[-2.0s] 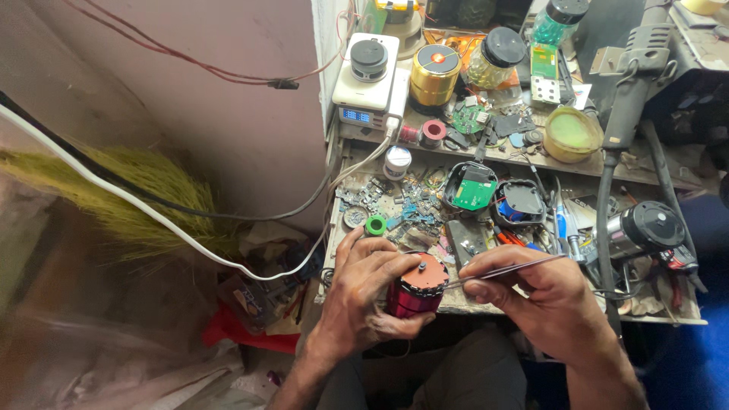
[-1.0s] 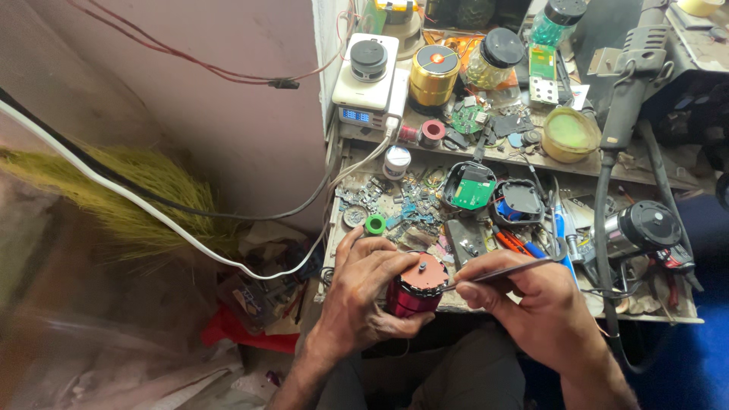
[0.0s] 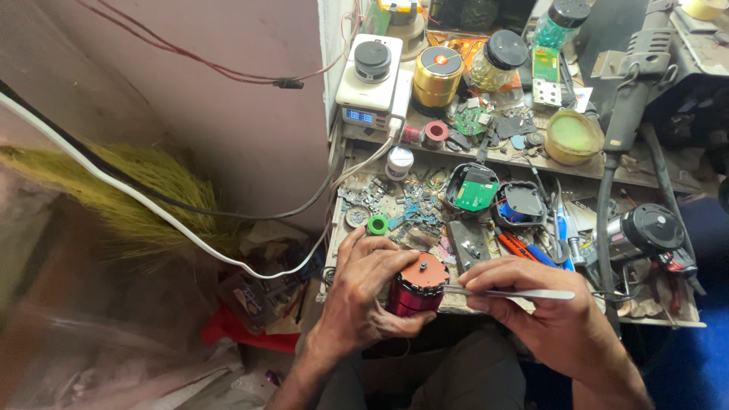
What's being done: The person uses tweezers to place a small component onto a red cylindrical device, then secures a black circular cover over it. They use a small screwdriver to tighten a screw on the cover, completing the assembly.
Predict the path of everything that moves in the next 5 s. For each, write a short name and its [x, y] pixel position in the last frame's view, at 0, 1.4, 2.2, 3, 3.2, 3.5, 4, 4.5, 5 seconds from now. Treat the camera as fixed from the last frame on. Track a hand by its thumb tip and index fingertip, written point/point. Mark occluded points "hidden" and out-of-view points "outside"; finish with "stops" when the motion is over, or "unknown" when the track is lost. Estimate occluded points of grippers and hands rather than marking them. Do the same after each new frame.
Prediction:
metal tweezers: [509, 293] [498, 293] [506, 312] [516, 325] [531, 316] [526, 325] [537, 329] [532, 341] [535, 347]
small metal component: hidden hidden hidden hidden [465, 281] [463, 291] [474, 291] [474, 301] [479, 305]
left hand: [427, 315]/[414, 253] [428, 316]/[415, 252] [428, 316]/[415, 252] [429, 316]/[416, 252] [429, 319]/[417, 253] [431, 318]/[417, 255] [430, 305]/[417, 256] [426, 304]/[414, 260] [426, 306]/[413, 273]
right hand: [478, 303]/[474, 289] [470, 310]/[463, 293] [482, 319]/[471, 304] [493, 325]/[481, 307] [513, 318]/[498, 298] [516, 329]/[494, 309] [520, 327]/[507, 312] [511, 342]/[503, 325] [509, 345]/[505, 331]

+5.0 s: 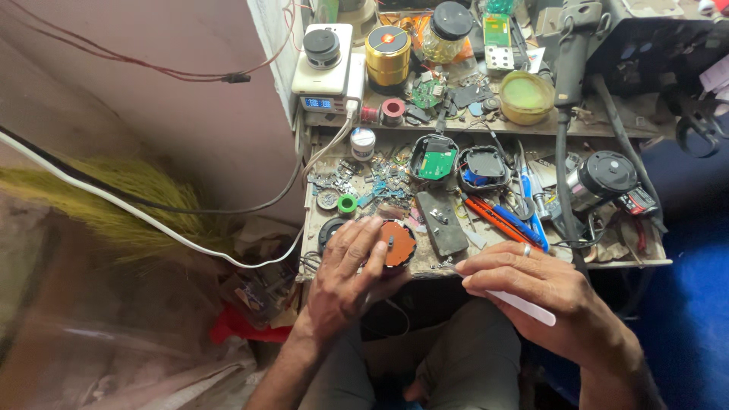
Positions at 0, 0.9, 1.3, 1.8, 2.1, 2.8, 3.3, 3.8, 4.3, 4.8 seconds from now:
metal tweezers: [501, 295] [489, 294] [488, 292] [487, 292] [490, 293] [480, 295] [475, 304] [490, 306] [496, 301] [488, 288]
small metal component: [448, 263] [438, 255] [437, 254] [435, 255] [437, 256] [428, 256] [422, 257] [430, 258] [439, 255] [439, 251]
left hand: [406, 274]/[386, 243] [395, 265]/[380, 243] [396, 268]/[388, 236] [396, 262]/[385, 235] [395, 263]/[387, 232] [395, 264]/[388, 229] [397, 262]/[391, 228] [382, 255]/[379, 223] [387, 269]/[389, 251] [387, 268]/[389, 250]
right hand: [480, 297]/[471, 283] [474, 293]/[458, 279] [471, 292]/[458, 278] [471, 292]/[458, 278] [472, 292]/[459, 280] [469, 293]/[449, 278] [471, 298]/[439, 280] [476, 293]/[449, 279] [482, 300]/[461, 280] [482, 287]/[462, 272]

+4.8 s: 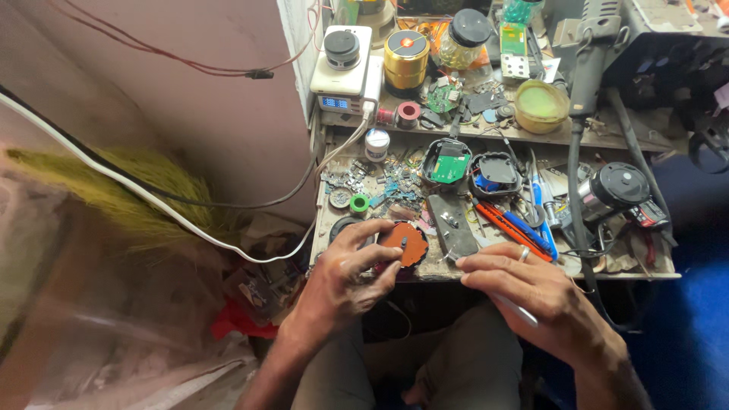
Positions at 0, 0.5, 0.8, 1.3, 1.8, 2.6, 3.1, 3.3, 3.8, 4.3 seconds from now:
metal tweezers: [496, 295] [496, 272] [506, 262] [466, 242] [423, 235] [426, 234] [424, 235] [424, 238] [472, 307] [433, 308]
small metal component: [448, 256] [463, 242] stops
left hand: [395, 271]/[398, 253] [412, 286]/[396, 251] [416, 277]/[396, 249] [417, 276]/[397, 246] [416, 280]/[377, 227] [401, 281]/[377, 245] [409, 278]/[401, 250] [408, 281]/[398, 253] [403, 283]/[395, 255] [400, 280]/[400, 257]
right hand: [489, 294]/[471, 278] [492, 273]/[473, 256] [488, 260]/[483, 251] [445, 246]/[444, 231] [413, 253]/[416, 227] [416, 253]/[419, 227] [416, 252]/[416, 227] [421, 249]/[416, 229] [444, 292]/[444, 276] [417, 275]/[423, 263]

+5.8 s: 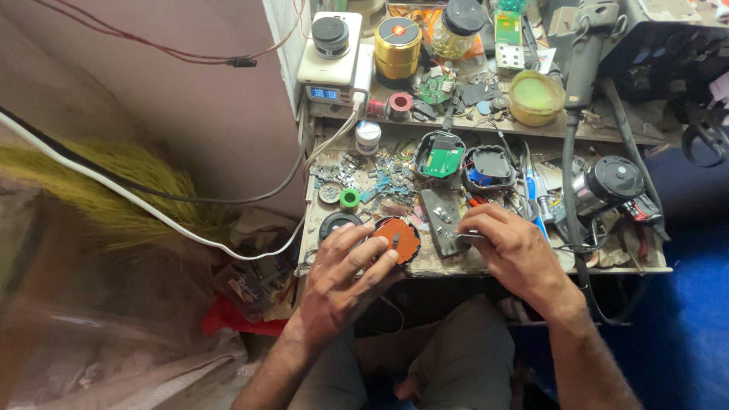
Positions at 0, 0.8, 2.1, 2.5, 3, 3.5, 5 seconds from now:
metal tweezers: [469, 235] [447, 262] [445, 255] [452, 282] [446, 287] [447, 285] [443, 291]
small metal component: [456, 236] hidden hidden [419, 252] [415, 256] [414, 256] hidden
left hand: [396, 276]/[396, 255] [397, 275]/[396, 253] [405, 268]/[395, 252] [405, 269]/[394, 251] [402, 270]/[392, 251] [408, 267]/[393, 251] [386, 287]/[407, 261]
right hand: [472, 241]/[463, 228] [448, 264]/[425, 253] [440, 257]/[422, 243] [428, 264]/[425, 252] [423, 263]/[423, 251] stops

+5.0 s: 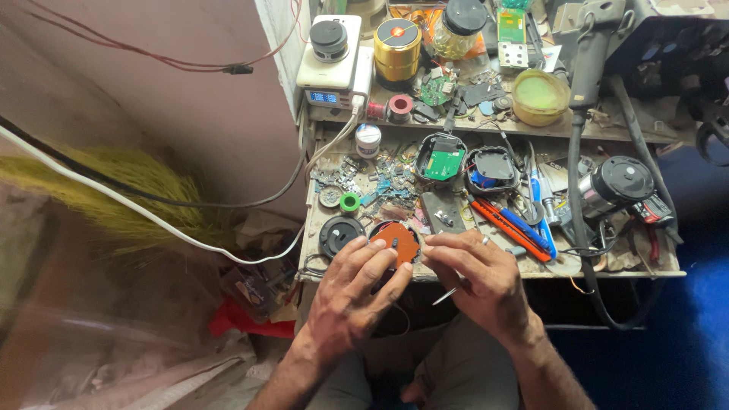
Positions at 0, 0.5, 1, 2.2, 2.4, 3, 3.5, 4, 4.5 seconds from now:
metal tweezers: [445, 296] [434, 292] [453, 277] [432, 273] [432, 273] [426, 275] [432, 222] [437, 210] [432, 216]
left hand: [388, 292]/[409, 266] [389, 293]/[408, 264] [392, 293]/[408, 263] [404, 284]/[405, 258] [404, 284]/[406, 254] [405, 284]/[407, 254] [392, 289]/[407, 253] [390, 284]/[406, 255] [389, 283]/[395, 262]
right hand: [428, 264]/[426, 251] [425, 268]/[418, 248] [430, 261]/[430, 237] [435, 262]/[414, 243] [440, 264]/[414, 242] [441, 262]/[416, 246] [418, 235]/[415, 225] [413, 234]/[406, 230] [408, 238]/[409, 233]

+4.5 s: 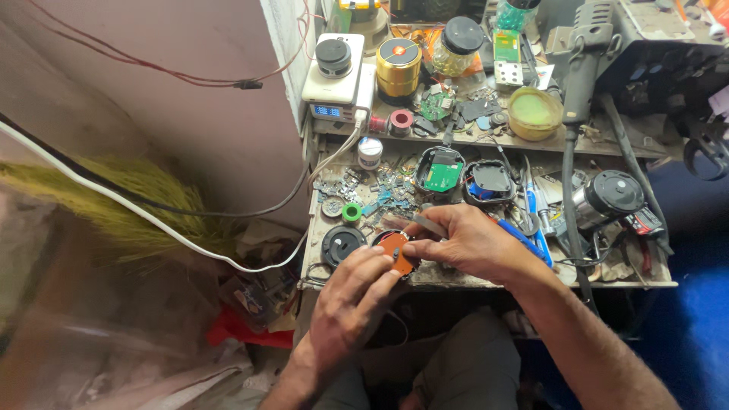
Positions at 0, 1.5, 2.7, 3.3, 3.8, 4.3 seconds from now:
left hand: [387, 292]/[394, 271] [419, 282]/[377, 235] [414, 284]/[390, 242] [409, 283]/[385, 244] stops
right hand: [407, 248]/[407, 244] [411, 261]/[432, 235] [412, 265]/[418, 233] [419, 246]/[410, 239] [424, 242]/[413, 239] [414, 253]/[407, 245]

